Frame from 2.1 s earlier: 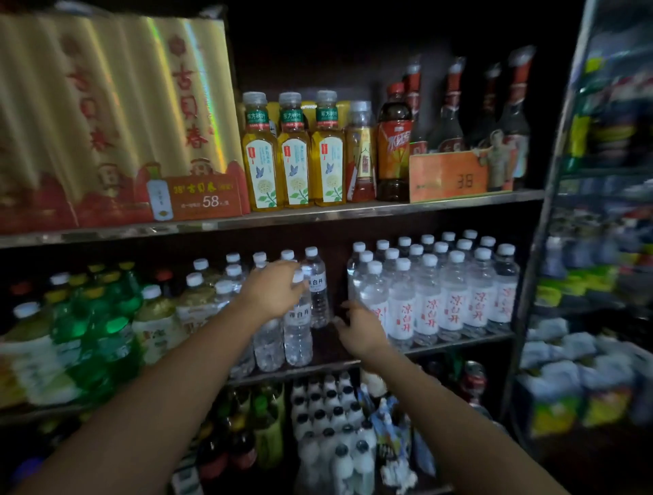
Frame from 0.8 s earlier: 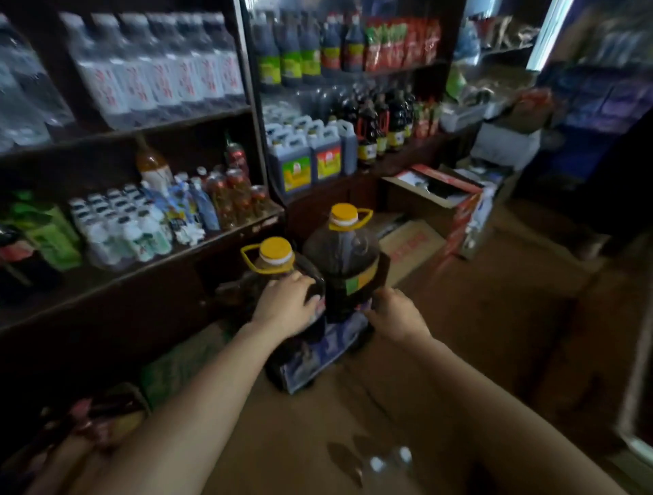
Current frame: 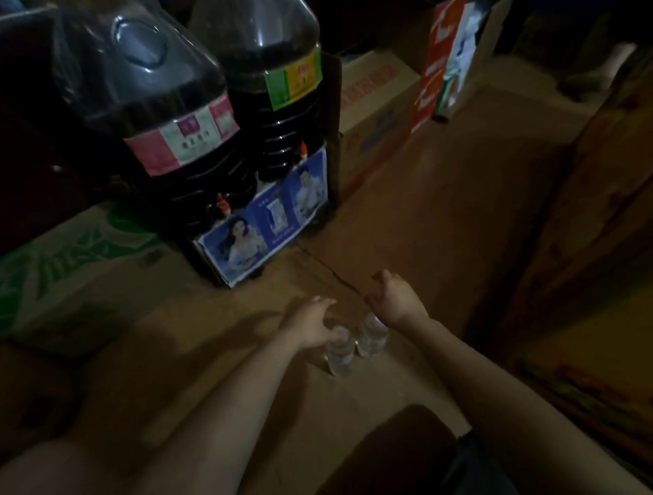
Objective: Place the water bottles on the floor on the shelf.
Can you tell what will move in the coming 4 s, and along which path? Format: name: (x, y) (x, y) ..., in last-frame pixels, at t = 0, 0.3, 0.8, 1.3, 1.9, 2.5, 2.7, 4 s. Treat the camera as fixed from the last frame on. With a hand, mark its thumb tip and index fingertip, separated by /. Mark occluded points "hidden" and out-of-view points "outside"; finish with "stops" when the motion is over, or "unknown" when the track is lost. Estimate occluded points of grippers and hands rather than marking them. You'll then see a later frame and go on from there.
clear water bottle with white cap: (340, 351) (342, 353) (324, 332) (217, 142) hidden hidden hidden outside
left hand: (348, 334)/(334, 297) (338, 340)/(336, 315) (325, 302)/(317, 298) (192, 57)/(196, 71) unknown
right hand: (365, 296)/(375, 277) (366, 308)/(374, 292) (346, 287)/(354, 268) (219, 122)/(241, 149) unknown

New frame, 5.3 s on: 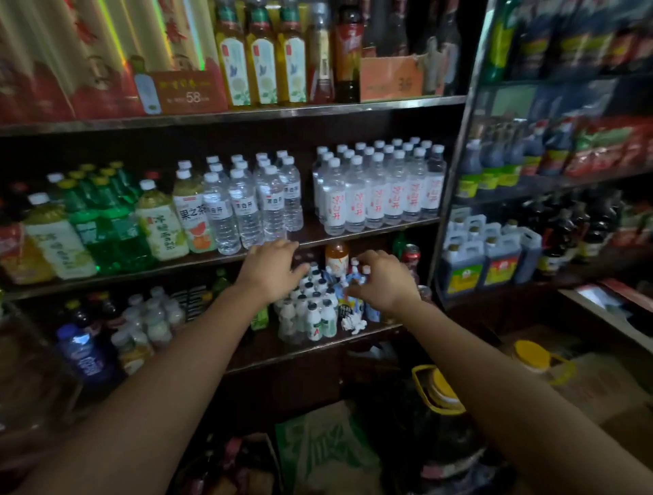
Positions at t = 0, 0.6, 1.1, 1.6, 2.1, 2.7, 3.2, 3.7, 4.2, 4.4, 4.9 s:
clear water bottle with white cap: outside outside outside outside outside outside (543, 468) (392, 319) (327, 237) (314, 218) (297, 205)
left hand: (310, 262)/(296, 240) (550, 432)/(536, 393) outside outside outside outside (595, 438)/(544, 423) (417, 277)/(379, 289) (334, 205)/(322, 202) (320, 188)/(311, 180) (302, 171)/(289, 171)
right hand: (343, 288)/(359, 259) (604, 483)/(627, 453) outside outside outside outside outside/(544, 478) (380, 346)/(402, 322) (322, 258)/(335, 240) (312, 238)/(323, 222) (296, 220)/(305, 210)

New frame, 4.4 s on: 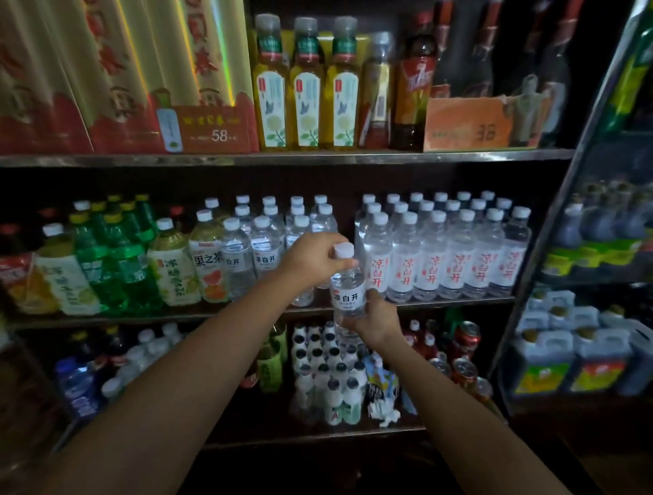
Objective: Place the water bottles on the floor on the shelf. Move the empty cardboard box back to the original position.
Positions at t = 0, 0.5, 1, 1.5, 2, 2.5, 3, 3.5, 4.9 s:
clear water bottle with white cap: (347, 293) (331, 265) (328, 260) (326, 259) (326, 259) hidden hidden hidden hidden
left hand: (358, 261)/(348, 246) (341, 229)/(325, 225) (337, 221)/(324, 216) (283, 245)/(273, 228) outside unknown
right hand: (340, 320)/(358, 297) (326, 284)/(340, 271) (324, 279)/(339, 266) (314, 271)/(328, 262) (70, 365)/(108, 322) unknown

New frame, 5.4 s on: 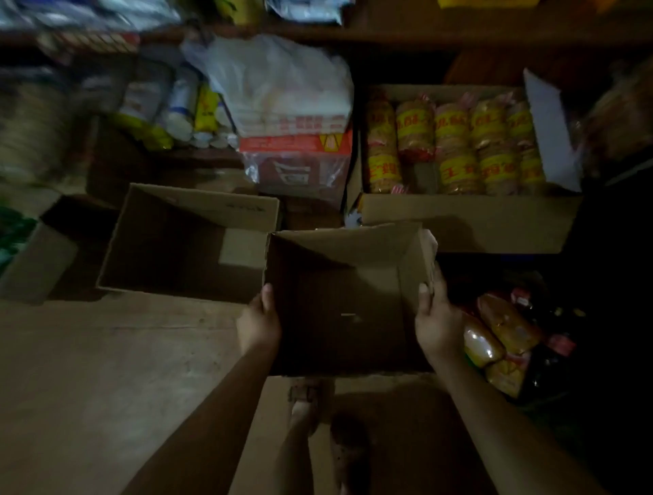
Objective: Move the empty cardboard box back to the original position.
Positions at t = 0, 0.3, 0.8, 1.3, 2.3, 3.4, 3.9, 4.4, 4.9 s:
small empty cardboard box: (349, 303) (262, 268) hidden hidden hidden hidden hidden hidden hidden
left hand: (265, 285)/(276, 296) (74, 272)/(129, 286) unknown
right hand: (423, 285)/(436, 261) (376, 204)/(393, 160) unknown

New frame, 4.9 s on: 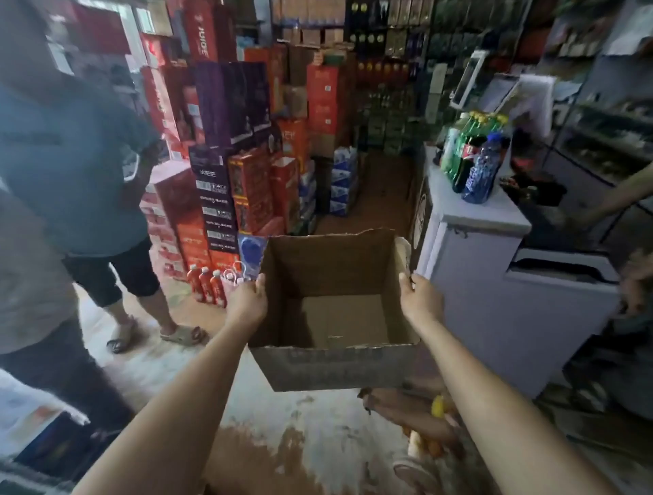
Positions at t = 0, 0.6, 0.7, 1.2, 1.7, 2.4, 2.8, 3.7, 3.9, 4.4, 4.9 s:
small empty cardboard box: (334, 308) (341, 197) (345, 185) (354, 160) (356, 149) (345, 158) (338, 169) (328, 206) (327, 211) (328, 196) (328, 196)
left hand: (260, 274)/(260, 293) (305, 171)/(304, 188) (311, 162)/(310, 178) (329, 146)/(330, 154) (335, 139)/(337, 146) (327, 158)/(331, 163) (326, 173)/(328, 177) (322, 212)/(323, 216) (322, 219)/(322, 222) (326, 192)/(327, 196) (323, 152)/(323, 157)
right hand: (404, 273)/(405, 289) (382, 178)/(381, 190) (383, 167)/(382, 178) (382, 146)/(380, 154) (377, 139)/(376, 145) (355, 147)/(355, 151) (343, 159)/(344, 162) (332, 197)/(333, 199) (332, 201)/(333, 202) (326, 182)/(325, 185) (325, 151)/(326, 152)

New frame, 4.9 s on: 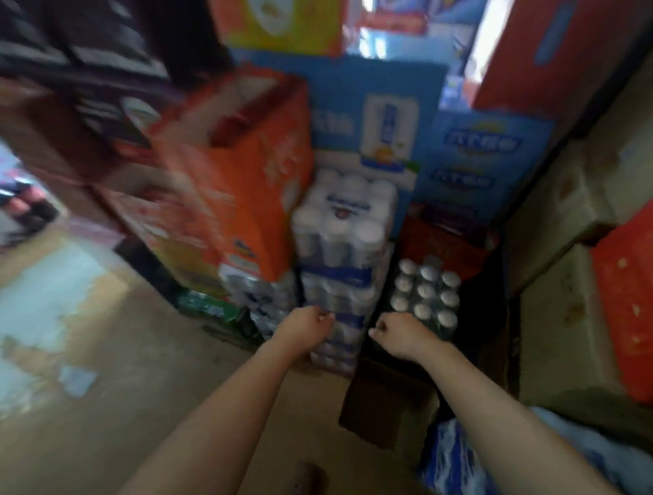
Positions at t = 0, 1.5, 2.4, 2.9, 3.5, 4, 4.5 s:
left hand: (331, 315)/(325, 323) outside outside outside outside outside outside
right hand: (368, 328)/(378, 336) outside outside outside outside outside outside

